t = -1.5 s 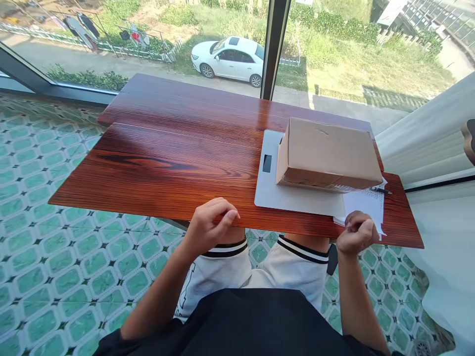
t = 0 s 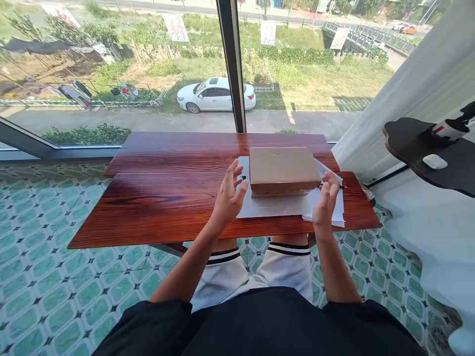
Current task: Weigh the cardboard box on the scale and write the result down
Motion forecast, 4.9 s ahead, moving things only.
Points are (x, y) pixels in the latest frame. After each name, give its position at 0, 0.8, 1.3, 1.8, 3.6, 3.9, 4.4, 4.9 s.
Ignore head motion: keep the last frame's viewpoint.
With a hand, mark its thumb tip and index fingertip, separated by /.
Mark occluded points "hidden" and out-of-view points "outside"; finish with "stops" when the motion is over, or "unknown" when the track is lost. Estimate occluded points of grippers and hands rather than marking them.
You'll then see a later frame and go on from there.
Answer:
brown cardboard box: (283, 170) (283, 170) (284, 166) (259, 160) (175, 186) stops
left hand: (246, 180)/(237, 161) (259, 179)/(250, 165) (254, 177)/(245, 161) (220, 173)/(215, 157) (151, 199)/(140, 174) unknown
right hand: (328, 184)/(327, 173) (320, 178)/(312, 175) (319, 178)/(312, 174) (292, 170)/(286, 170) (211, 197)/(214, 183) (276, 179)/(272, 171) (335, 184)/(331, 177) (336, 188)/(334, 187)

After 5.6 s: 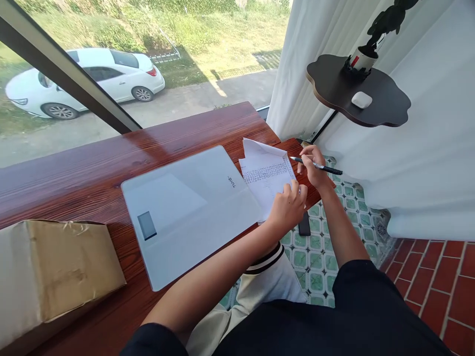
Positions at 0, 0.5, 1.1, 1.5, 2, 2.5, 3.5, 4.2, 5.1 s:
black pen: (317, 165) (314, 165) (311, 165) (283, 170) (256, 177) (255, 177) (254, 177) (254, 175) (254, 159)
left hand: (300, 200)/(299, 194) (302, 206)/(300, 192) (304, 204)/(303, 188) (313, 212)/(314, 206) (322, 220)/(319, 217) stops
right hand: (301, 156)/(300, 159) (291, 162)/(297, 170) (292, 159)/(299, 169) (269, 166)/(278, 171) (250, 174)/(263, 180) (250, 173)/(262, 181) (252, 172)/(263, 180) (252, 172)/(263, 180) (280, 152)/(279, 144)

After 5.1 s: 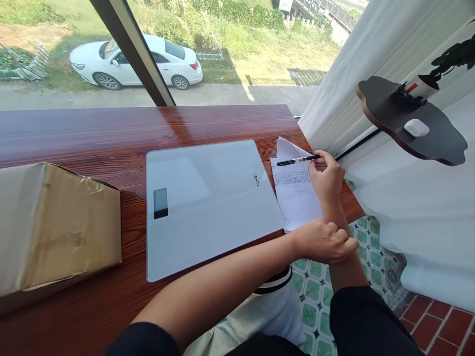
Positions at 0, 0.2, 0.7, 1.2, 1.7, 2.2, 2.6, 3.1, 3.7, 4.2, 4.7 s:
black pen: (297, 160) (292, 159) (286, 163) (286, 165) (287, 164) (287, 165) (293, 166) stops
left hand: (346, 245)/(340, 245) (346, 246)/(338, 246) (343, 263)/(337, 262) (318, 280)/(312, 274) (107, 325)/(106, 338) outside outside unknown
right hand: (313, 162)/(313, 153) (309, 162)/(307, 156) (300, 164)/(300, 166) (306, 164)/(302, 157) (305, 166)/(299, 167) (304, 166)/(300, 166) (294, 165)/(287, 165) (45, 258)/(48, 224) (17, 308)/(34, 210) (46, 294)/(81, 214) (53, 284)/(68, 219)

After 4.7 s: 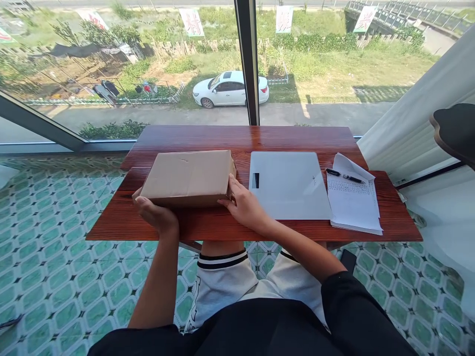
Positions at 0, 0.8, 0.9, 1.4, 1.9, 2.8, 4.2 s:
brown cardboard box: (189, 178) (189, 174) (187, 173) (198, 167) (236, 157) (294, 157) (300, 165)
right hand: (219, 200)/(225, 175) (221, 196)/(223, 171) (221, 195)/(223, 170) (231, 197)/(237, 164) (267, 184)/(276, 153) (322, 180)/(325, 161) (324, 186)/(326, 171)

